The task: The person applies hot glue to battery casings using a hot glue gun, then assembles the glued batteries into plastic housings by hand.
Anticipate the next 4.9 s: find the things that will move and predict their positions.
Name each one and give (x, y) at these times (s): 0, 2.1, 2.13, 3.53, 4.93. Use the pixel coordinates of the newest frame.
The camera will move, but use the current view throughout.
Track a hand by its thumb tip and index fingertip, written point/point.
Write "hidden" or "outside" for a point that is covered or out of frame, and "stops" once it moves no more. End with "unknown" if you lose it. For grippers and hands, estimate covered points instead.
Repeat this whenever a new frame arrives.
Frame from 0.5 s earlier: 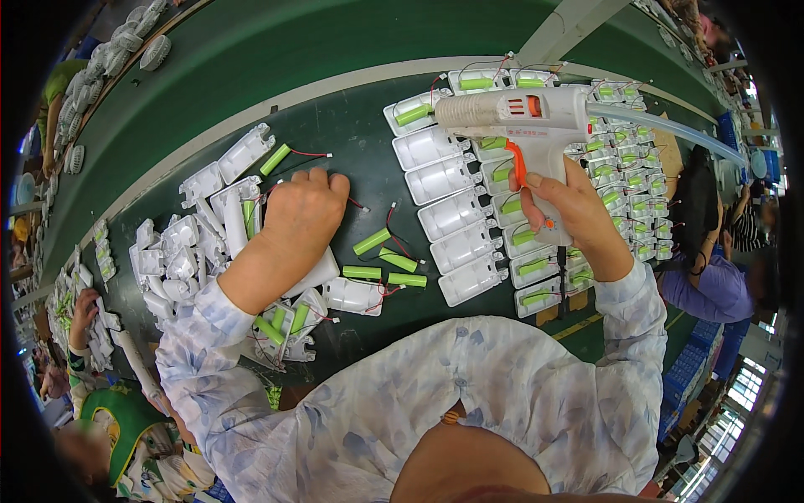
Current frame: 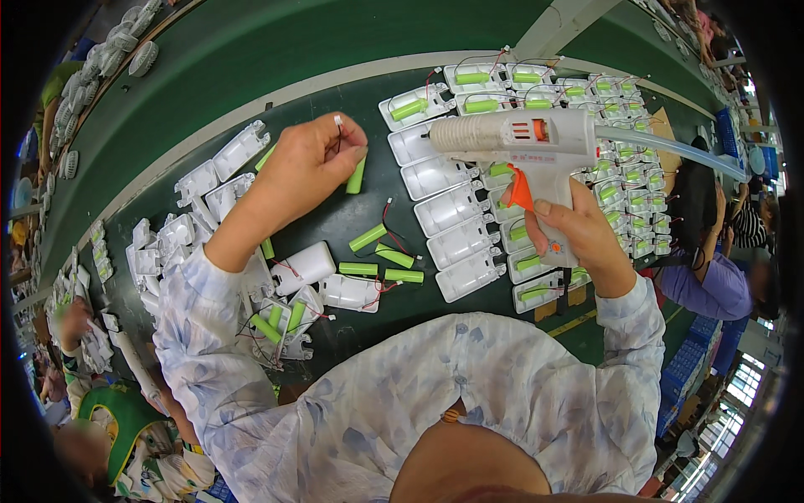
white hot glue gun: (530, 146) (532, 157) (529, 157) (545, 199) (544, 199)
green battery with wires: (357, 174) (420, 140) stops
green battery with wires: (368, 236) (369, 212) (369, 212) (431, 176) (433, 175)
green battery with wires: (394, 257) (394, 257) (394, 257) hidden (372, 191)
left hand: (358, 153)/(353, 150) (356, 225)/(367, 202) (354, 223)/(367, 199) (435, 163)/(441, 156) (367, 189)/(339, 179)
right hand: (537, 201)/(519, 189) (537, 210)/(514, 193) (535, 211)/(512, 193) (548, 252)/(529, 232) (540, 253)/(525, 238)

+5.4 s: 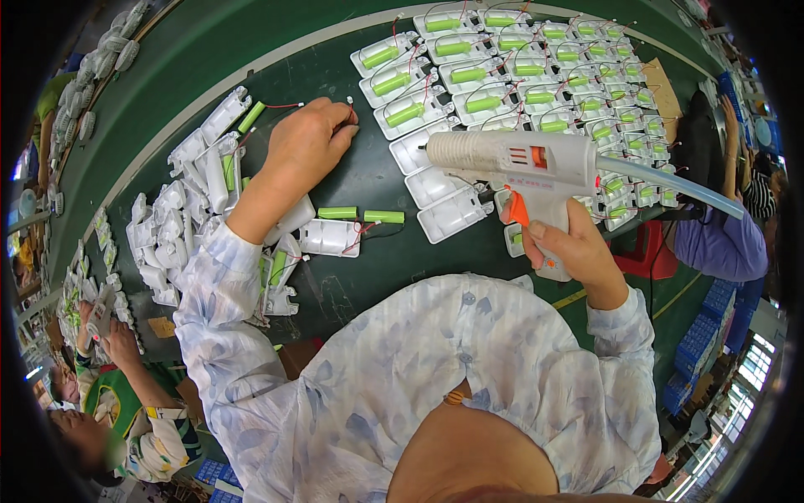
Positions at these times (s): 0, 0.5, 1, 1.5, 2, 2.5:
white hot glue gun: (528, 166) (532, 171) (539, 180) (538, 170) (536, 171) (547, 186)
green battery with wires: (337, 213) (337, 213) (338, 202) (340, 191) (341, 180) (334, 170)
green battery with wires: (384, 216) (384, 216) (384, 216) (384, 216) (380, 212) (399, 194)
left hand: (349, 130)/(346, 122) (402, 131)/(399, 124) (427, 136)/(430, 125) (378, 220)/(385, 213) (343, 188)/(331, 166) (333, 174)/(340, 154)
right hand: (531, 224)/(516, 209) (530, 227)/(517, 220) (538, 235)/(521, 213) (534, 227)/(517, 214) (531, 227)/(513, 210) (546, 243)/(527, 218)

